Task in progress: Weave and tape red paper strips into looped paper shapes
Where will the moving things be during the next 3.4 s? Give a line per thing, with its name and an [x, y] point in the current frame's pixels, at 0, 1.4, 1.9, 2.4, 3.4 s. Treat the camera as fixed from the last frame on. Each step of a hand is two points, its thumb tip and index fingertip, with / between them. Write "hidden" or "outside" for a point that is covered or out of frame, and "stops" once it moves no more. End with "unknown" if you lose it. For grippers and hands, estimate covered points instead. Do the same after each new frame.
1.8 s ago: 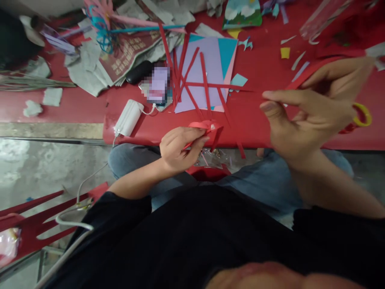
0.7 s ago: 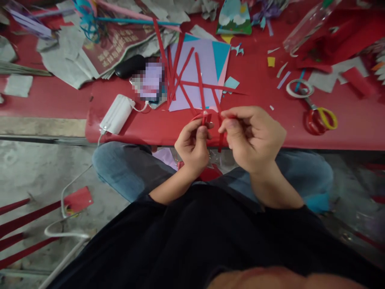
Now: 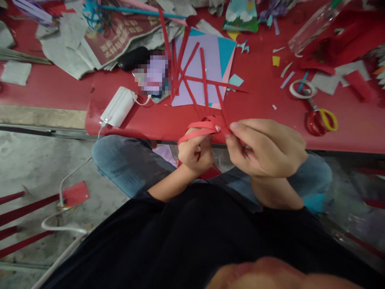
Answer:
looped bundle of red paper strips: [205, 128] [208, 137] [207, 137] [205, 135] [200, 134]
left hand: [206, 139]/[209, 133] [212, 145]/[215, 143] [209, 143]/[212, 141] unknown
right hand: [226, 134]/[224, 126] [229, 141]/[221, 137] [221, 141]/[219, 132] [206, 160]/[208, 131] [218, 173]/[210, 138]

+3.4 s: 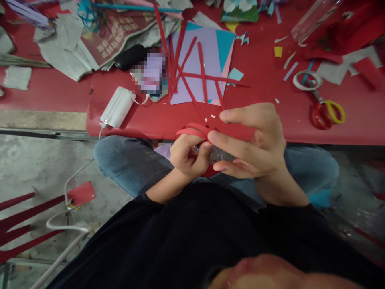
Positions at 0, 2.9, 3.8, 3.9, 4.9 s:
looped bundle of red paper strips: [197, 132] [234, 111] [232, 109] [233, 109] [237, 88]
white tape roll: [307, 81] [307, 81] [310, 80] [309, 79] [247, 106]
left hand: [210, 142]/[207, 142] [231, 78]/[212, 89] [237, 78]/[234, 82] [236, 77]/[233, 81] [233, 121]/[233, 97]
right hand: [216, 171]/[207, 135] [224, 131]/[224, 111] [299, 94]/[313, 81] [299, 94]/[313, 81] [233, 126]/[237, 128]

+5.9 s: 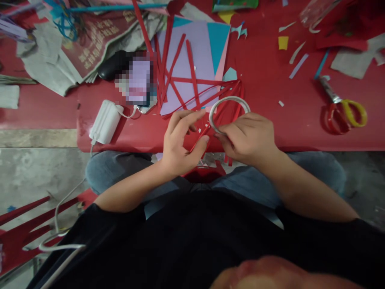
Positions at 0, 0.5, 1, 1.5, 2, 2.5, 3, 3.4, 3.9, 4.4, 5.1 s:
white tape roll: [229, 115] [233, 115] [232, 120] [273, 98] [295, 98] [287, 100] stops
small piece of white tape: hidden hidden hidden [171, 97] [204, 115] [223, 127] [221, 128] [220, 128] [221, 128] [216, 131] [222, 131]
left hand: [207, 139]/[206, 115] [213, 143]/[208, 113] [208, 137]/[209, 136] [173, 97]/[173, 101] [198, 130]/[203, 112] [215, 155]/[223, 125] [214, 156]/[223, 129] [214, 154]/[221, 127] [218, 162]/[218, 126] [214, 167]/[214, 130] [217, 167]/[221, 130]
right hand: [217, 132]/[224, 136] [217, 133]/[225, 136] [215, 138]/[227, 145] [244, 119]/[249, 122] [251, 103]/[257, 100] [225, 130]/[229, 141] [222, 132]/[223, 141] [222, 131]/[231, 143] [221, 133]/[233, 145] [218, 136]/[225, 149] [224, 137]/[234, 152]

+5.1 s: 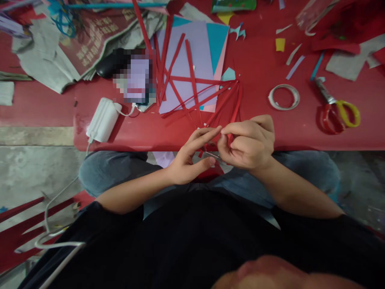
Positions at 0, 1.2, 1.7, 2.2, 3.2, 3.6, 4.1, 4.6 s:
small piece of white tape: [221, 129] [214, 137] hidden hidden hidden hidden hidden [243, 131]
left hand: [216, 165]/[220, 128] [203, 155]/[205, 114] [195, 150]/[208, 116] [212, 182]/[218, 127] [214, 177]/[223, 128] [213, 168]/[223, 132] [213, 167]/[220, 132] [213, 120]/[220, 108]
right hand: [223, 135]/[232, 149] [217, 138]/[218, 143] [200, 158]/[207, 161] [219, 137]/[219, 134] [225, 135]/[223, 139] [227, 134]/[226, 139] [222, 134]/[223, 141] [243, 132]/[243, 133]

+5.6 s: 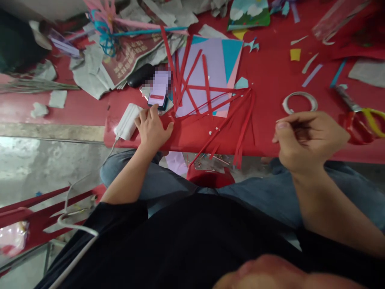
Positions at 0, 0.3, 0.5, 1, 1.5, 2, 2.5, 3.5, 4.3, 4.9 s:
looped bundle of red paper strips: [233, 120] [233, 120] [233, 120] [233, 120] [235, 118] [224, 138] [218, 146] [221, 144] stops
small piece of white tape: hidden hidden hidden hidden [305, 81] [273, 108] [231, 130] hidden hidden hidden
left hand: [171, 124]/[159, 105] [177, 120]/[164, 101] [182, 120]/[181, 107] [239, 124]/[246, 116] [239, 99]/[240, 97] [222, 141]/[218, 142] [212, 149]/[216, 146] [214, 146]/[217, 146] [213, 142]/[215, 142] [213, 143]/[214, 143]

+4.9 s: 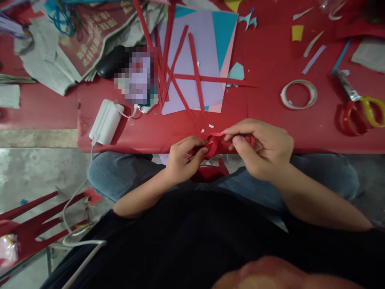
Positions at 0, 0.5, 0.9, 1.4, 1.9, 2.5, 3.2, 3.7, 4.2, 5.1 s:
looped bundle of red paper strips: [215, 144] [214, 149] [216, 151] [216, 152] [210, 154] [211, 152] [210, 150] [207, 149] [201, 152] [196, 149]
left hand: [207, 148]/[208, 147] [209, 151]/[213, 148] [208, 154]/[215, 150] [207, 156]/[216, 149] [208, 155]/[211, 152] [208, 157]/[210, 153] [207, 156]/[204, 152] [209, 157]/[202, 151] [200, 153]/[187, 152] [193, 154]/[180, 154]
right hand: [233, 139]/[224, 135] [231, 147]/[224, 148] [232, 149]/[228, 152] [229, 151]/[224, 154] [214, 167]/[213, 153] [213, 189]/[210, 154] [217, 157]/[215, 147] [217, 152]/[216, 147] [231, 112]/[232, 111] [192, 161]/[193, 161]

